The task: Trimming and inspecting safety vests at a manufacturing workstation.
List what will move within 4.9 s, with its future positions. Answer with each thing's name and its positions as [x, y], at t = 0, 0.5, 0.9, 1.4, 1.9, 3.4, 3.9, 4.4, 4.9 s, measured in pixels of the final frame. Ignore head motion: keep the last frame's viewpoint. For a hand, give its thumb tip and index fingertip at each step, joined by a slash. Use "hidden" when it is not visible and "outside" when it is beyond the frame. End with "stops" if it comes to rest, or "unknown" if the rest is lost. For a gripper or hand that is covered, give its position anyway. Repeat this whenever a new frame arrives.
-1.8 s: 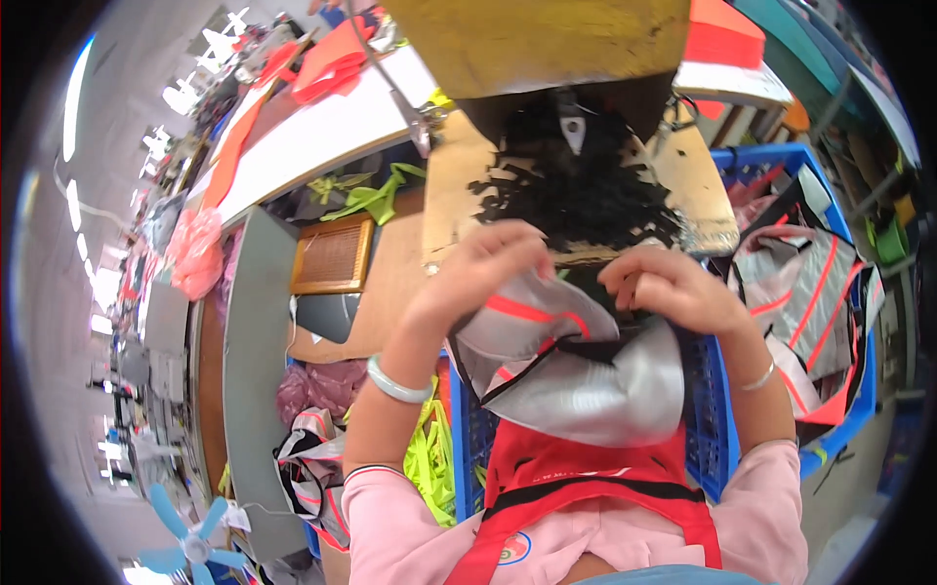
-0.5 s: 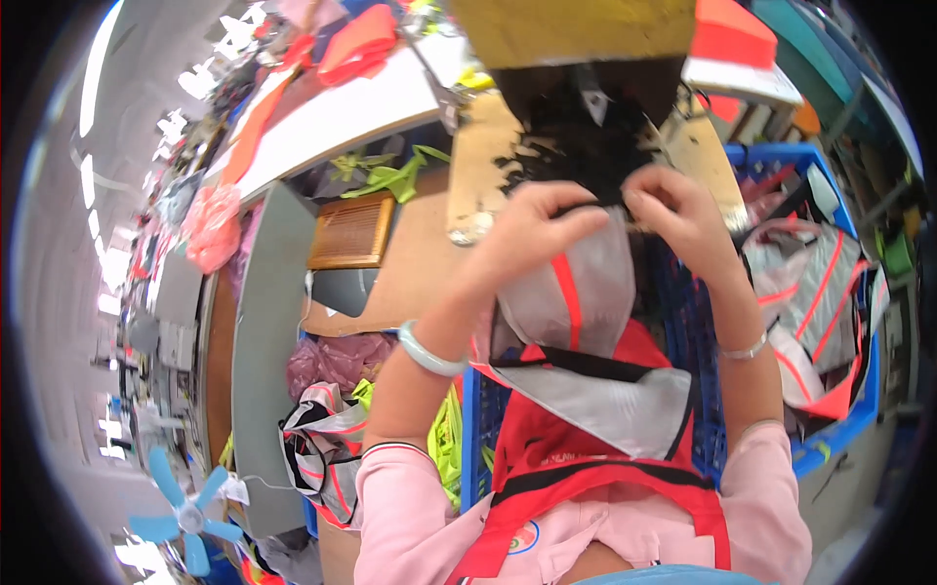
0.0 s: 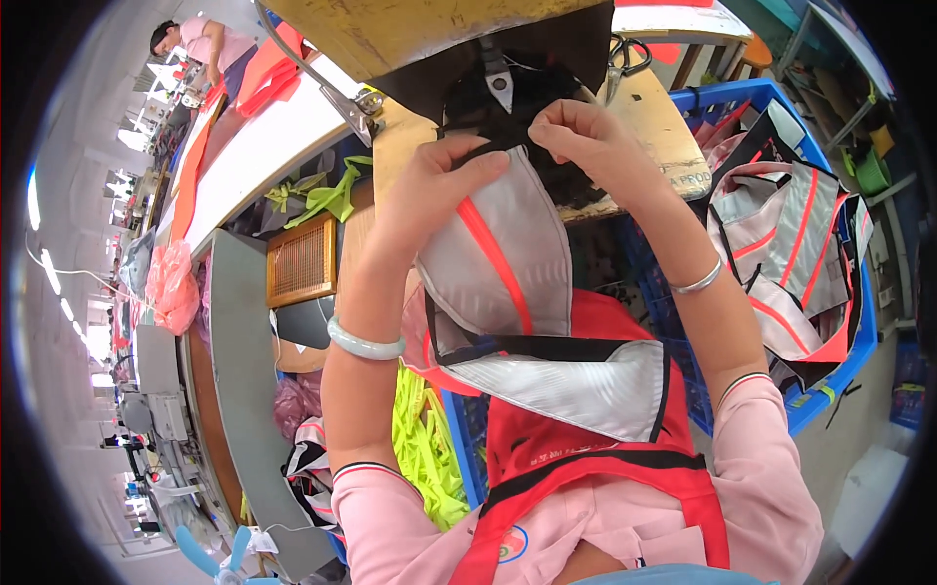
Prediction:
grey vest piece with orange zipper and black trim: [520, 307] [528, 290] [530, 300] [567, 354] [562, 390] [551, 276] [537, 253] [564, 359] [478, 355]
left hand: [500, 163]/[499, 161] [488, 132]/[492, 127] [482, 157]/[484, 153] [543, 337]/[545, 320] [570, 349]/[580, 333] [477, 130]/[475, 128] [460, 126]/[459, 125] [532, 290]/[536, 260] [414, 303]/[410, 280]
right hand: [535, 130]/[537, 141] [524, 99]/[528, 114] [564, 127]/[551, 102] [630, 306]/[611, 284] [597, 355]/[617, 341] [534, 120]/[537, 121] [558, 105]/[558, 106] [560, 286]/[551, 261] [506, 325]/[524, 319]

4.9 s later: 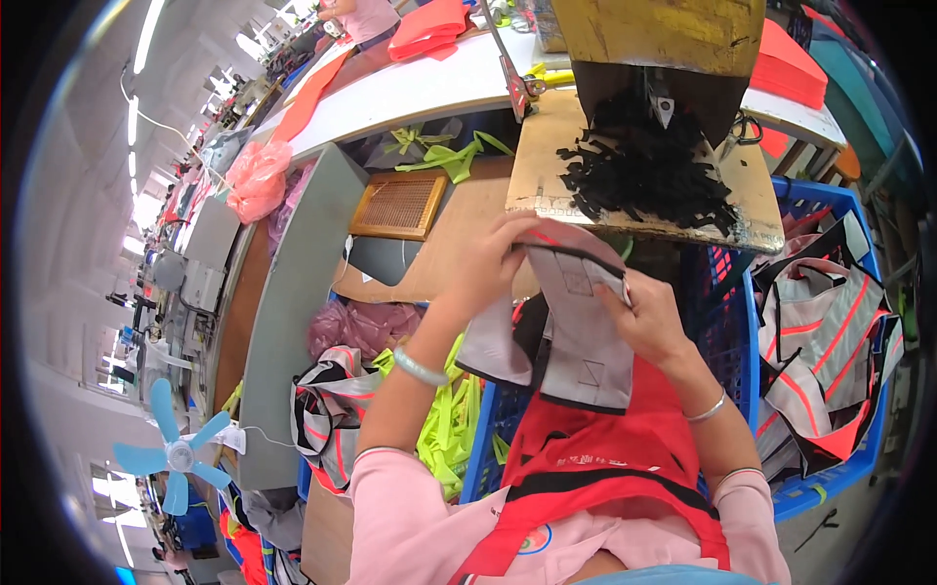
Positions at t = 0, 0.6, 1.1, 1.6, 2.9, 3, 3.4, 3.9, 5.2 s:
grey vest piece with orange zipper and black trim: [568, 314] [601, 398] [602, 374] [577, 392] [648, 352] [648, 332] [657, 264] [650, 234] [639, 336]
left hand: [528, 253]/[534, 232] [623, 370]/[629, 358] [564, 419]/[553, 394] [552, 344]/[549, 318] [611, 306]/[618, 290] [634, 282]/[632, 264] [645, 189]/[635, 179] [635, 149]/[622, 140] [640, 304]/[659, 289]
right hand: [605, 293]/[618, 296] [636, 370]/[632, 336] [624, 345]/[628, 340] [600, 397]/[607, 392] [673, 308]/[678, 298] [691, 276]/[693, 265] [690, 189]/[693, 183] [674, 149]/[672, 148] [643, 335]/[640, 291]

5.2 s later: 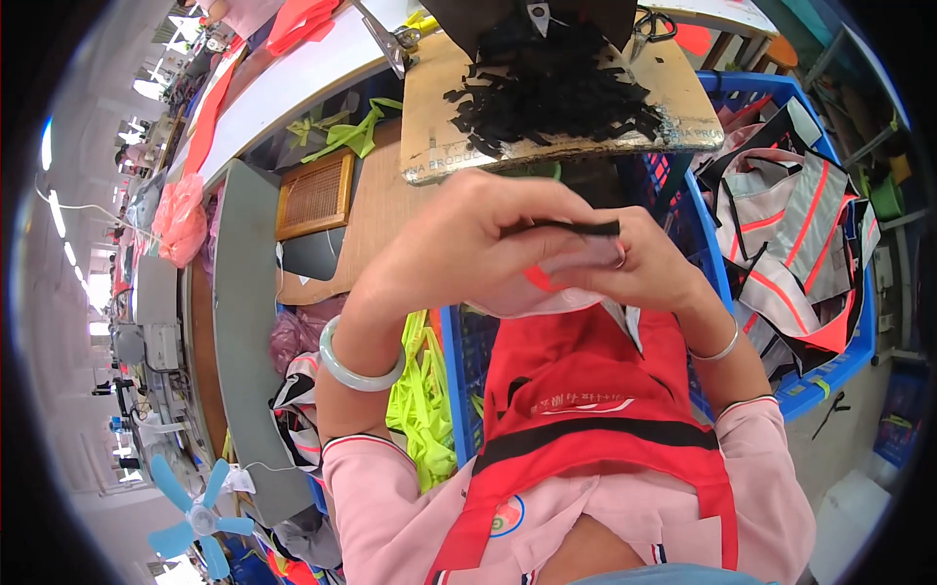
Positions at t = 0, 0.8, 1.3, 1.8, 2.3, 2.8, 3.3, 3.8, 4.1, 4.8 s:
grey vest piece with orange zipper and black trim: [564, 278] [624, 181] [607, 155] [608, 148] [786, 247] [909, 249] [806, 222] [795, 225] stops
grey vest piece with orange zipper and black trim: [297, 409] [297, 409] [297, 409] [297, 409] [297, 409] [297, 409] [313, 444] [296, 435] [326, 374] [527, 246]
left hand: [553, 243]/[574, 219] [548, 84]/[548, 86] [526, 54]/[522, 60] [527, 37]/[521, 43] [426, 331]/[420, 330] [434, 412]/[418, 410] [377, 446]/[364, 449] [302, 433]/[301, 433] [289, 373]/[284, 357] [553, 166]/[534, 148]
right hand: [572, 273]/[554, 225] [658, 105]/[643, 103] [632, 73]/[620, 77] [632, 59]/[618, 59] unknown

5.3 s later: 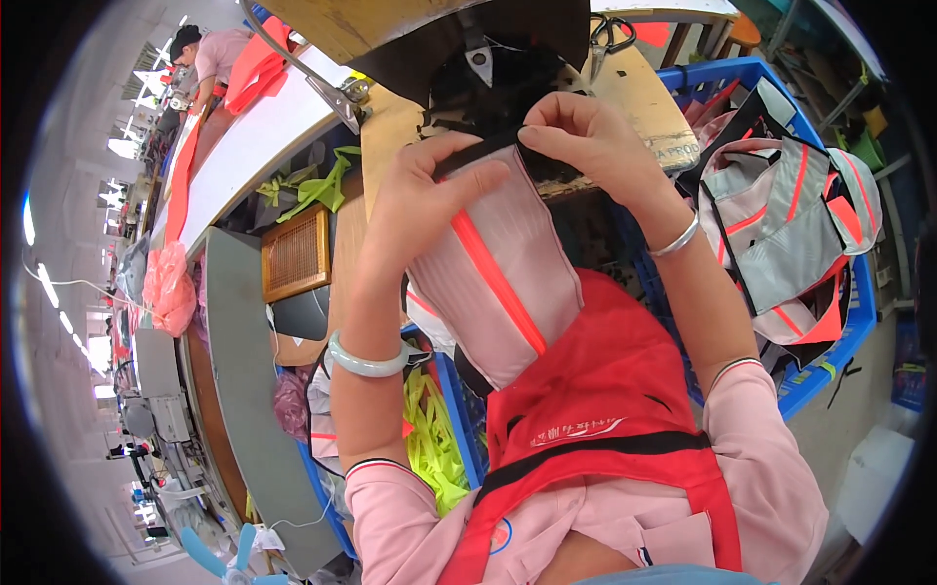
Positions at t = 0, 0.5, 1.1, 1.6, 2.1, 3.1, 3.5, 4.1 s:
grey vest piece with orange zipper and black trim: [490, 271] [483, 246] [479, 247] [534, 316] [553, 368] [510, 242] [508, 236] [545, 262]
left hand: [502, 174]/[488, 155] [480, 129]/[476, 121] [465, 117]/[465, 111] [572, 262]/[554, 260] [484, 298]/[487, 280] [466, 125]/[458, 115] [458, 111]/[452, 105] [534, 200]/[525, 199]
right hand: [526, 134]/[528, 135] [509, 96]/[509, 103] [548, 60]/[540, 74] [502, 315]/[493, 300] [562, 305]/[561, 271] [517, 107]/[518, 104] [507, 93]/[506, 92] [546, 298]/[529, 271]

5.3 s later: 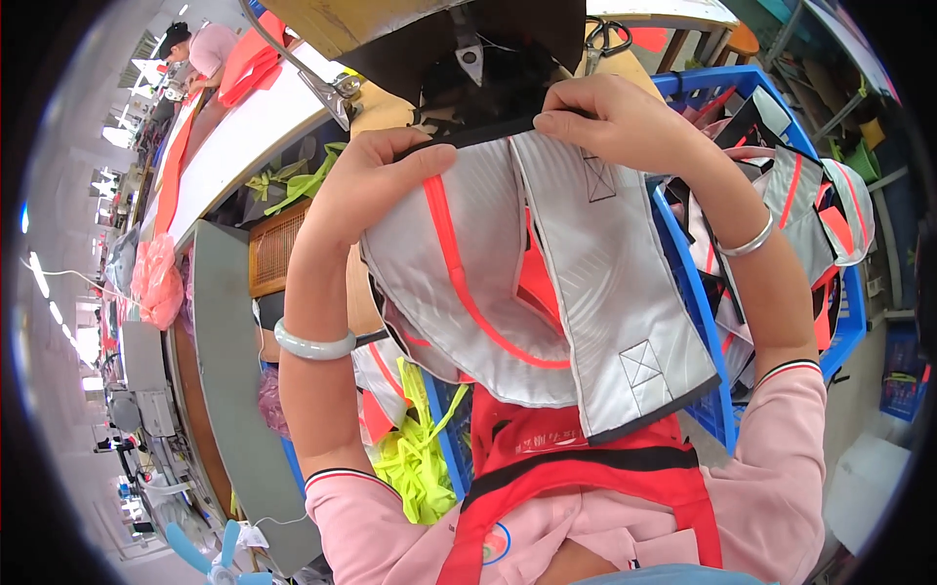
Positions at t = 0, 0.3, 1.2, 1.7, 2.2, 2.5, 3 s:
grey vest piece with orange zipper and black trim: [527, 278] [525, 254] [530, 318] [542, 294] [522, 254] [519, 246] [520, 240]
left hand: [445, 156]/[437, 167] [442, 130]/[441, 140] [492, 190]/[479, 188] [510, 212]/[509, 206] [467, 142]/[465, 137] [460, 120]/[458, 122] [451, 102]/[457, 108]
right hand: [544, 126]/[556, 127] [523, 103]/[542, 108] [565, 161]/[543, 159] [569, 196]/[566, 174] [526, 125]/[533, 121] [512, 106]/[515, 111] [504, 92]/[503, 96]

